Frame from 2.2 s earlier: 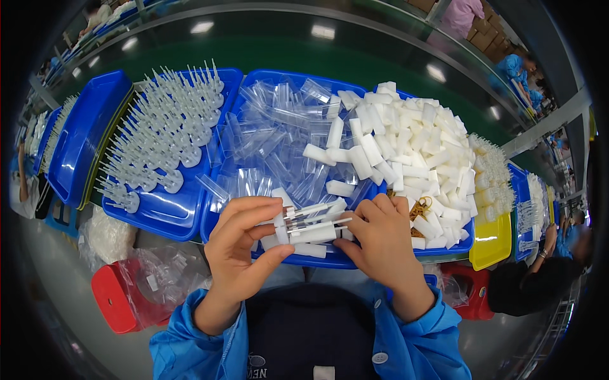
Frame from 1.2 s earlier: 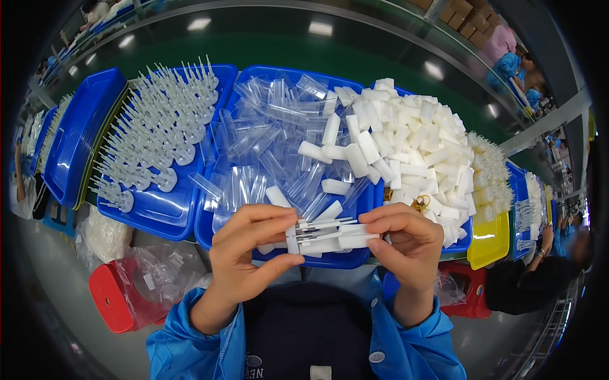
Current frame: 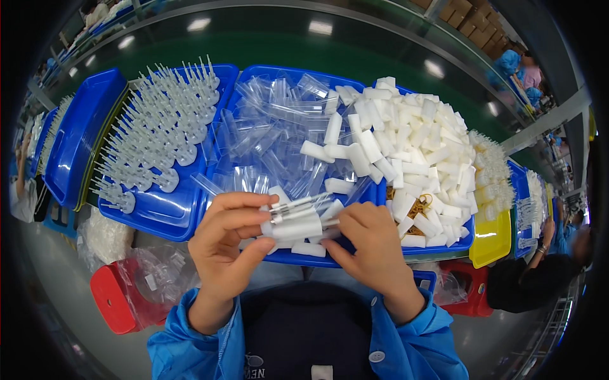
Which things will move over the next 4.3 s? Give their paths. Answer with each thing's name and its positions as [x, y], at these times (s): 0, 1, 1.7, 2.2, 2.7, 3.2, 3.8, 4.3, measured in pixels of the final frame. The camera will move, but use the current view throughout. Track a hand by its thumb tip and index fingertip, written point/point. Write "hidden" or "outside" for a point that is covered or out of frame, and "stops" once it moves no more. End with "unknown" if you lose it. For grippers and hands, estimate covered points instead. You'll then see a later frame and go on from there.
white plastic pronged holder: [290, 219] [307, 234] [318, 240] [288, 216] [300, 229] [302, 230] [315, 238] [317, 241]
white foam sleeve: hidden [357, 233] [330, 245] [294, 225] hidden hidden hidden hidden
white foam sleeve: [332, 211] [332, 211] [332, 211] [339, 225] [368, 222] [367, 232] [355, 242] [324, 248]
left hand: [277, 245]/[267, 213] [299, 256]/[289, 218] [315, 261]/[310, 221] [268, 239]/[263, 212] [289, 252]/[281, 209] [291, 254]/[284, 212] [303, 261]/[298, 219] [312, 267]/[305, 221]
right hand: [335, 241]/[336, 228] [372, 235]/[374, 235] [342, 257]/[348, 251] [342, 228]/[348, 219] [361, 231]/[372, 223] [372, 236]/[371, 223] [360, 250]/[361, 229] [331, 256]/[332, 241]

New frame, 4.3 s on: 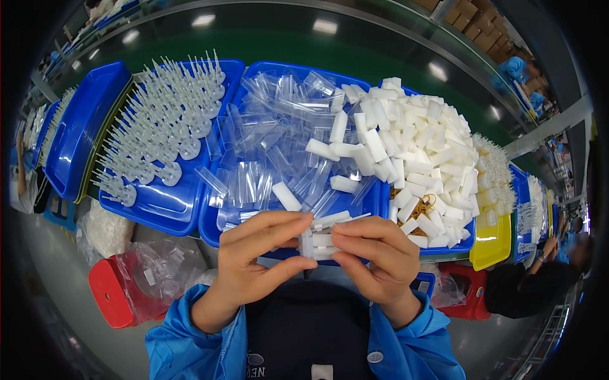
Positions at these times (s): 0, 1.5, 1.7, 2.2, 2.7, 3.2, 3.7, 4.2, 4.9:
white plastic pronged holder: [321, 238] [315, 230] [314, 229] [328, 239] [272, 214] [286, 216] [288, 215] [290, 222] [287, 218]
white foam sleeve: hidden [362, 228] [362, 234] [334, 245] hidden hidden hidden hidden hidden
left hand: [315, 264]/[309, 217] [306, 254]/[298, 215] [306, 252]/[300, 212] [320, 263]/[318, 221] [271, 244]/[257, 201] [277, 243]/[271, 202] [283, 241]/[278, 204] [295, 249]/[290, 211] [287, 237]/[286, 204]
right hand: [334, 254]/[336, 238] [378, 237]/[368, 219] [380, 240]/[370, 227] [347, 254]/[343, 238] [355, 197]/[353, 179] [341, 194]/[329, 178] [349, 202]/[349, 194] [326, 220]/[324, 213] [376, 216]/[373, 194]

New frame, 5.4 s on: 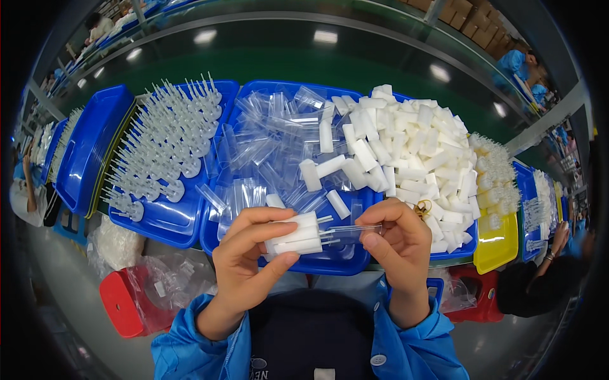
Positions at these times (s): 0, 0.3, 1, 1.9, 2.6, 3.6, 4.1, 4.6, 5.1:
white plastic pronged holder: [295, 236] [295, 236] [296, 237] [316, 230] [290, 222] [298, 235] [302, 236] [305, 237] [307, 239]
clear plastic tube: [354, 233] [349, 237] [348, 237] [333, 209] hidden hidden hidden hidden hidden
clear plastic tube: hidden hidden hidden hidden hidden [360, 216] [355, 230] [351, 236] [351, 237]
left hand: [295, 256]/[293, 226] [296, 255]/[295, 224] [298, 256]/[300, 235] [313, 254]/[295, 216] [286, 247]/[277, 204] [293, 257]/[288, 221] [296, 258]/[293, 224] [299, 260]/[295, 224] [301, 264]/[308, 235]
right hand: [365, 239]/[365, 218] [359, 242]/[359, 224] [351, 243]/[358, 224] [300, 258]/[345, 197] [345, 233]/[348, 219] [384, 225]/[379, 206] [374, 224]/[374, 216] [370, 230]/[370, 224] [367, 233]/[370, 223]

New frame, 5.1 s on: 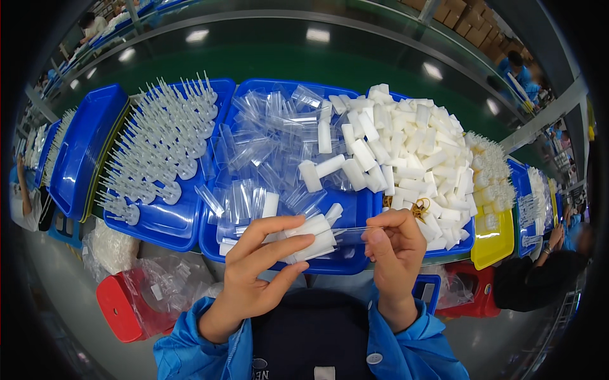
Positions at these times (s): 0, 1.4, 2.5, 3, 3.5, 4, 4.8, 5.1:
white plastic pronged holder: [308, 239] [295, 224] [269, 218] [298, 233] [301, 232] [303, 234] [318, 232] [315, 225]
clear plastic tube: [353, 237] [305, 209] hidden hidden hidden hidden hidden hidden
clear plastic tube: hidden hidden [361, 208] [364, 222] [354, 231] [355, 231] [348, 214] [329, 212]
left hand: [302, 265]/[311, 236] [301, 246]/[280, 215] [269, 245]/[253, 206] [295, 258]/[289, 223] [300, 257]/[294, 223] [302, 259]/[306, 230] [321, 255]/[300, 223] [320, 250]/[299, 217]
right hand: [369, 232]/[371, 222] [291, 253]/[317, 204] [355, 222]/[362, 207] [366, 228]/[374, 205] [352, 238]/[360, 217] [352, 238]/[360, 218] [299, 258]/[366, 184] [300, 247]/[346, 188]

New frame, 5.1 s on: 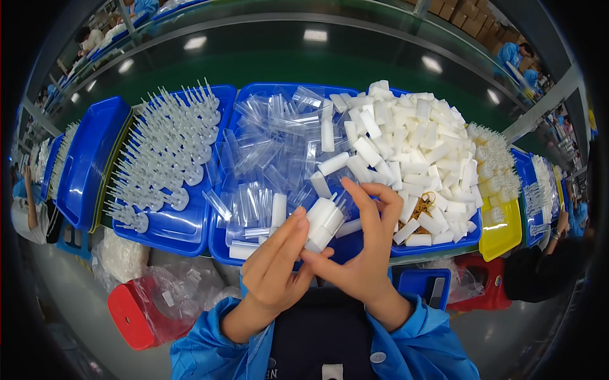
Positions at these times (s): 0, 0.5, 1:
white plastic pronged holder: [322, 224] [248, 207] [289, 233]
left hand: [328, 249]/[305, 217] [257, 229]/[224, 202] [287, 254]/[271, 216]
right hand: [308, 247]/[350, 187] [328, 228]/[326, 200] [360, 226]/[355, 202]

